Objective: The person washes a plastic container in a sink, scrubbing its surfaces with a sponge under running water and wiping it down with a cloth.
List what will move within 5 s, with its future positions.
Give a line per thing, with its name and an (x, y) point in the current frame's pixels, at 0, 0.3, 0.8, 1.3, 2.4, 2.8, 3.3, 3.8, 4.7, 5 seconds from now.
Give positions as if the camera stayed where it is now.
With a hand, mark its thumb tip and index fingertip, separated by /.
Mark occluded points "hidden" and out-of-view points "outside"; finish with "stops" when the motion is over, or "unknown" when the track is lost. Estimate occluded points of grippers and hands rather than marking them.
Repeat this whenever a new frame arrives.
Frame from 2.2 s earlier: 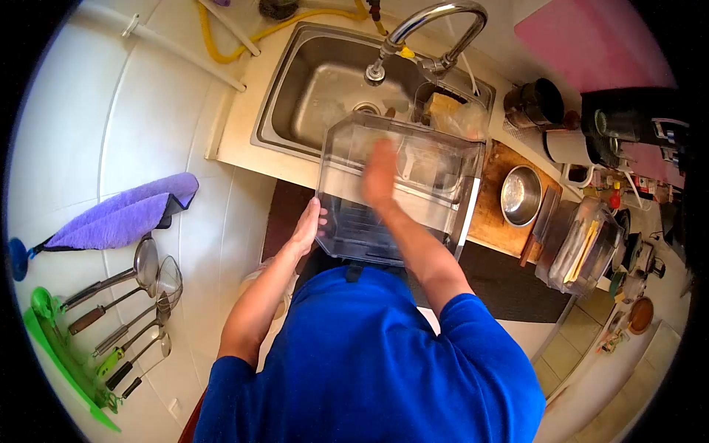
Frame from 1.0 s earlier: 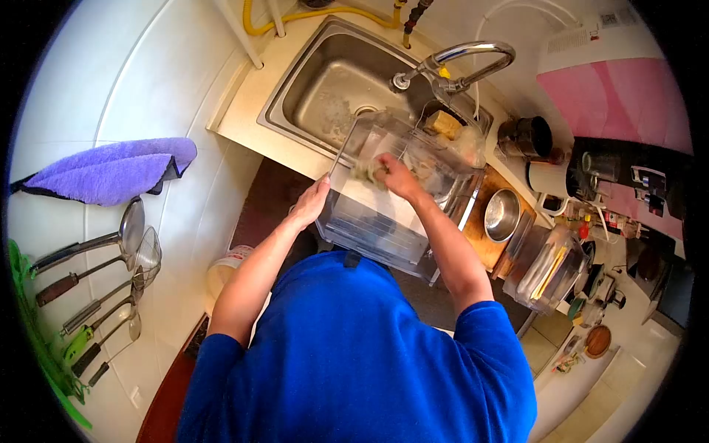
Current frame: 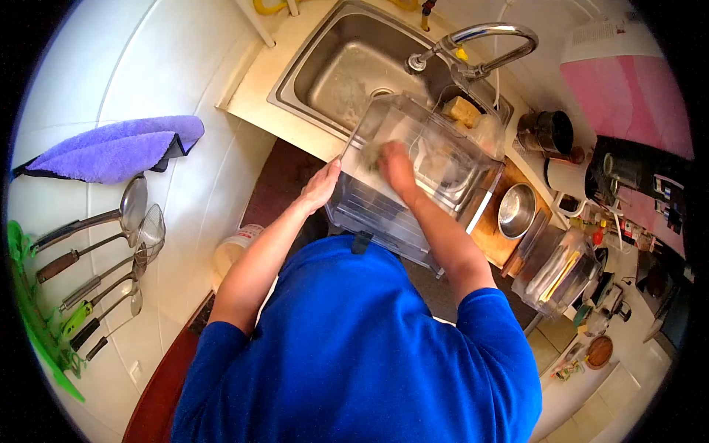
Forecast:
pale green dishcloth: (373, 158) (343, 175) (419, 208) (348, 199) (458, 183) (420, 227) hidden hidden (471, 202) (481, 167)
left hand: (338, 162)/(338, 162) (337, 160)/(339, 160) (337, 167)/(339, 169) (337, 156)/(333, 152) (325, 174)/(334, 152) (326, 175)/(340, 147) (326, 173)/(341, 147) (327, 174)/(341, 149) (323, 170)/(339, 148) (328, 175)/(337, 154)
right hand: (380, 162)/(382, 153) (344, 182)/(346, 172) (423, 210)/(423, 206) (351, 213)/(349, 208) (447, 200)/(449, 191) (422, 235)/(422, 231) (415, 245)/(416, 242) (438, 226)/(440, 223) (466, 217)/(466, 213) (466, 191)/(467, 184)

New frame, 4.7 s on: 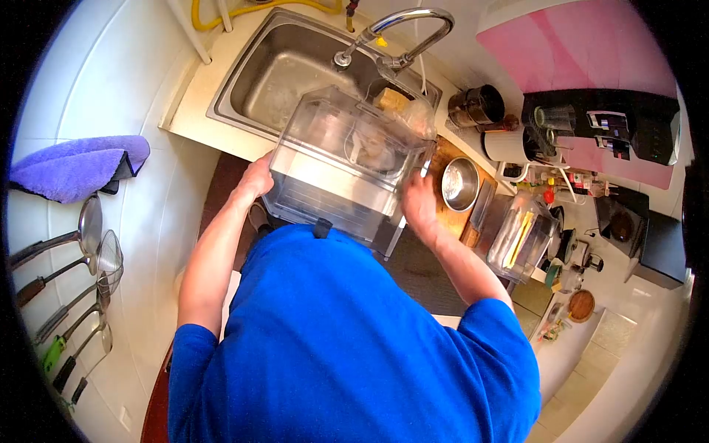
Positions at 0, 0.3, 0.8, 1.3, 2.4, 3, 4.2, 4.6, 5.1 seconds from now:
pale green dishcloth: (411, 179) (415, 147) (377, 150) (340, 82) (360, 146) (350, 145) (286, 47) (283, 70) (291, 54)
left hand: (264, 174)/(276, 151) (269, 178)/(275, 157) (271, 179)/(283, 152) (268, 187)/(276, 162) (268, 193)/(274, 167) (280, 188)/(273, 165) (271, 56)/(277, 37) (263, 59)/(275, 37) (255, 72)/(292, 27)
right hand: (409, 195)/(408, 192) (404, 172)/(405, 166) (385, 154)/(385, 148) (328, 93)/(327, 85) (358, 135)/(359, 142) (375, 129)/(354, 124) (334, 19)/(327, 22) (319, 31)/(267, 56) (283, 65)/(280, 53)

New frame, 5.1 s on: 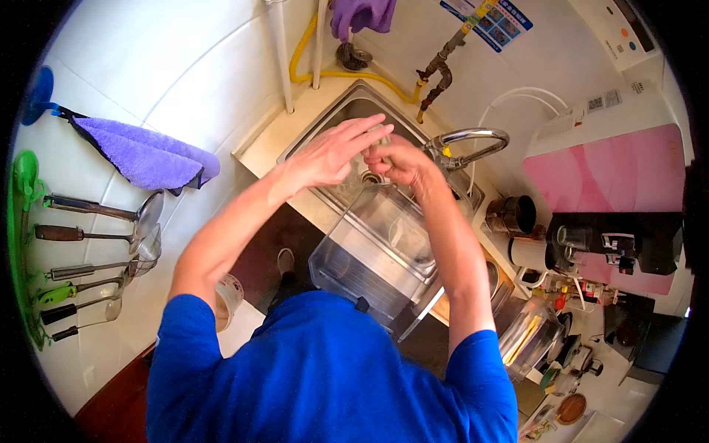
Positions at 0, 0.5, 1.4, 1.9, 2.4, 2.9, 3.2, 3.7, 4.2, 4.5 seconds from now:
pale green dishcloth: (377, 148) hidden hidden hidden hidden hidden hidden (354, 158) (368, 237) (388, 256)
left hand: (347, 157)/(387, 131) (355, 117)/(354, 114) (356, 135)/(380, 113) (363, 118)/(359, 114) (363, 123)/(360, 124) (370, 133)/(366, 130) (372, 133)/(368, 130) (359, 162)/(366, 143) (363, 228)/(374, 214) (386, 242)/(383, 248)
right hand: (368, 156)/(368, 144) (365, 128)/(364, 124) (332, 133)/(333, 134) (364, 125)/(364, 121) (367, 118)/(366, 115) (374, 122)/(376, 119) (376, 120)/(376, 116) (358, 160)/(368, 156) (381, 238)/(373, 234) (385, 259)/(381, 252)

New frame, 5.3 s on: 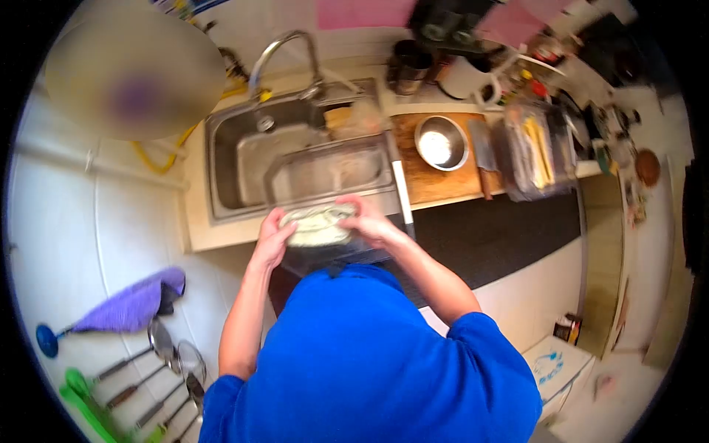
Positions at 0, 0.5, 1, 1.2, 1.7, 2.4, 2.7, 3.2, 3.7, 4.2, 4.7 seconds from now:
clear plastic fridge drawer: (336, 199) (340, 209) (341, 209) (345, 207) (344, 209) (348, 205) (347, 207) (346, 207) (340, 205) (337, 211) (344, 216)
pale green dishcloth: (317, 225) (345, 197) (285, 185) (292, 196) (344, 168) (314, 245) (310, 193) (326, 251) (367, 231) (394, 152) (415, 246)
left hand: (296, 225)/(292, 215) (286, 244)/(272, 223) (284, 252)/(273, 226) (284, 251)/(274, 225) (283, 251)/(270, 225) (289, 249)/(280, 222) (293, 238)/(285, 225) (296, 247)/(288, 228) (298, 252)/(285, 228) (293, 248)/(283, 233) (290, 247)/(281, 223)
right hand: (339, 227)/(336, 204) (341, 219)/(344, 193) (282, 218)/(280, 197) (293, 225)/(287, 210) (346, 172)/(356, 158) (331, 248)/(317, 242) (311, 221)/(301, 200) (339, 258)/(335, 257) (371, 216)/(373, 214) (399, 170)/(399, 157) (427, 256)/(424, 250)

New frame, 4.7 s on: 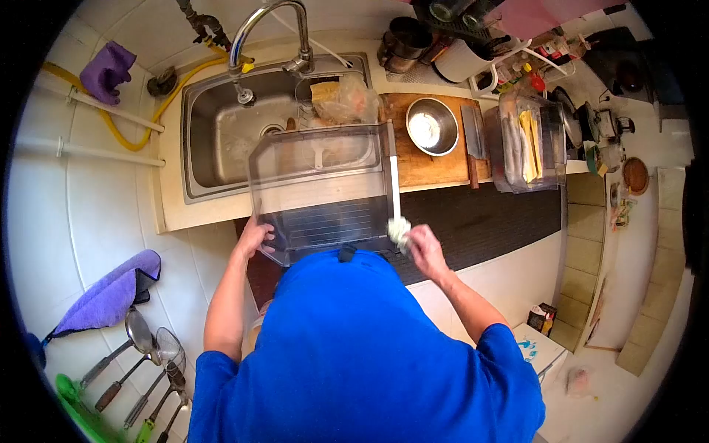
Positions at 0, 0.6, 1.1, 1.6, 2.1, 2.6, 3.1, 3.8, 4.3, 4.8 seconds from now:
clear plastic fridge drawer: (325, 194) (324, 189) (322, 187) (326, 187) (331, 191) (350, 229) (363, 253) (362, 242) (354, 240) (334, 234)
pale green dishcloth: (399, 231) (391, 241) (397, 209) (420, 240) (425, 210) (457, 264) (471, 339) (468, 331) (457, 306) (451, 329)
left hand: (268, 227)/(259, 201) (267, 226)/(260, 200) (268, 229)/(258, 202) (266, 229)/(259, 199) (264, 232)/(268, 198) (289, 272)/(300, 235) (306, 311)/(307, 269) (299, 308)/(298, 266) (292, 311)/(287, 268) (288, 314)/(280, 275)
right hand: (410, 243)/(408, 237) (402, 255)/(395, 246) (397, 225)/(399, 213) (425, 239)/(425, 232) (420, 224)/(425, 202) (451, 296)/(443, 287) (486, 328)/(479, 343) (480, 328)/(473, 328) (456, 324)/(464, 320) (454, 340)/(462, 336)

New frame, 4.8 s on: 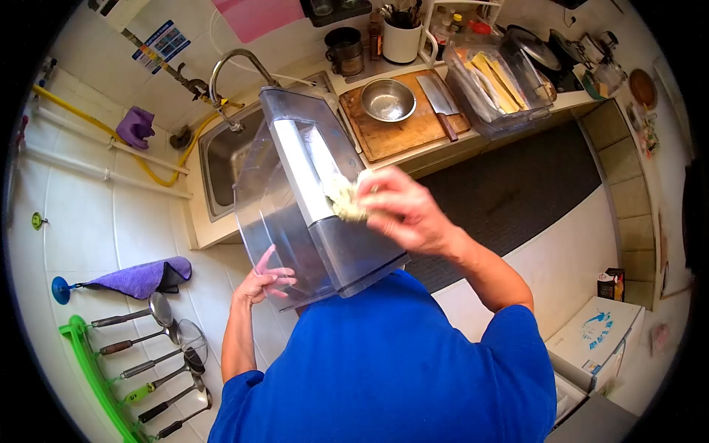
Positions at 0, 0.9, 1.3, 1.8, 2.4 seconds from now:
clear plastic fridge drawer: (310, 202) (298, 210) (306, 207) (317, 202) (322, 215)
pale green dishcloth: (348, 197) (391, 175) (276, 80) (394, 184) (428, 199)
left hand: (276, 277)/(273, 248) (267, 287)/(263, 258) (255, 277)/(249, 239) (268, 282)/(261, 245) (282, 305)/(268, 271)
right hand: (371, 221)/(365, 204) (401, 171)/(389, 164) (309, 90)/(292, 72) (405, 216)/(397, 213) (431, 218)/(427, 205)

